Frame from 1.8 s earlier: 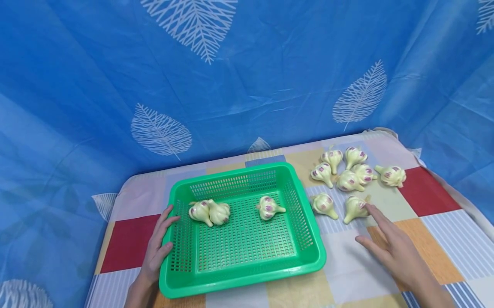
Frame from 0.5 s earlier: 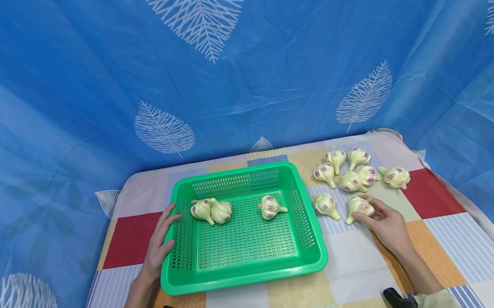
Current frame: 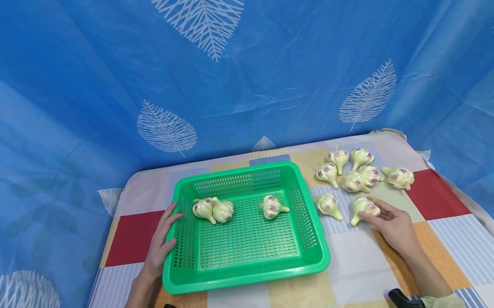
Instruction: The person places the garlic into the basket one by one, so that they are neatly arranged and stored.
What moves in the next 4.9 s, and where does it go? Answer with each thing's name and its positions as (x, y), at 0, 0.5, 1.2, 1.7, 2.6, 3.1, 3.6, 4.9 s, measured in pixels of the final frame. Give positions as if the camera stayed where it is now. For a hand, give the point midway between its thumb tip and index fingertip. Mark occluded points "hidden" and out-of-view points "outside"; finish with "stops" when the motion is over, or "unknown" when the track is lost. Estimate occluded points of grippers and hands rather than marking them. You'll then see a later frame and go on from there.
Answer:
garlic bulb: (364, 208) (370, 198) (358, 178) (321, 181) (257, 192) (241, 199) (241, 204) (242, 205)
right hand: (370, 205) (378, 197) (365, 176) (323, 177) (255, 192) (239, 200) (240, 207) (253, 192)

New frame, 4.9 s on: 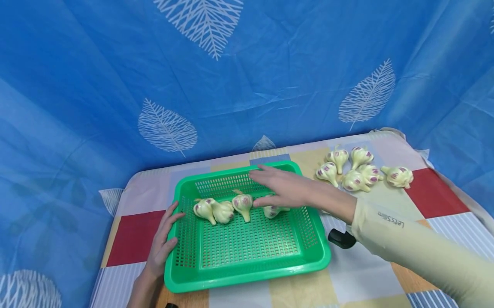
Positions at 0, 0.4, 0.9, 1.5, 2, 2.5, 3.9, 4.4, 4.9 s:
garlic bulb: (327, 201) (327, 201) (327, 201) (327, 201) (327, 201) (327, 201) (328, 192) (332, 172) (320, 166)
right hand: (253, 190) (284, 190) (326, 189) (367, 203) (362, 216) (343, 209) (331, 193) (336, 174) (321, 168)

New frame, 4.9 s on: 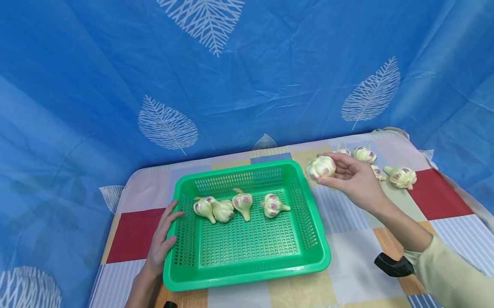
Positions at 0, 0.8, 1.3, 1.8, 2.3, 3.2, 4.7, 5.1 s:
garlic bulb: (322, 169) (253, 218) (221, 231) (211, 234) (205, 230) (208, 227) stops
right hand: (323, 169) (250, 222) (219, 239) (209, 240) (203, 236) (205, 221) (311, 193) (345, 199)

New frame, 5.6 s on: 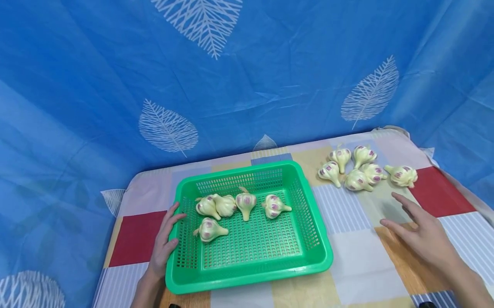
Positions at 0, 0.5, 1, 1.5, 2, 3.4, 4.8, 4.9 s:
garlic bulb: (403, 175) (403, 175) (404, 175) (404, 174) (410, 172) (397, 161) (273, 212) (265, 214)
right hand: (391, 207) (423, 199) (413, 173) (404, 171) (409, 170) (396, 163) (272, 222) (264, 224)

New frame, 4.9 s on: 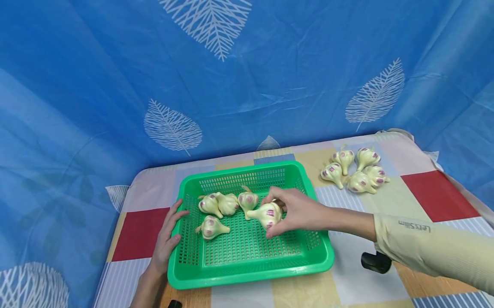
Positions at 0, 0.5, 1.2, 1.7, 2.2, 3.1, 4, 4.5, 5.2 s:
garlic bulb: (268, 215) (238, 215) (232, 226) (228, 229) (230, 225) stops
right hand: (267, 224) (237, 226) (233, 235) (233, 239) (231, 235) (250, 212) (300, 207) (334, 205) (376, 208)

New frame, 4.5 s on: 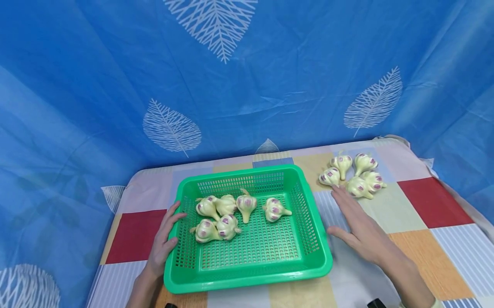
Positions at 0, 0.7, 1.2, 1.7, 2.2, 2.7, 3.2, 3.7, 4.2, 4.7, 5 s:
garlic bulb: (357, 187) (357, 187) (357, 187) (357, 187) (355, 187) (356, 187) (358, 181) (348, 177) (312, 186) (280, 203) (265, 217)
right hand: (332, 209) (374, 213) (373, 197) (364, 187) (361, 185) (361, 186) (364, 182) (357, 176) (317, 185) (283, 202) (267, 217)

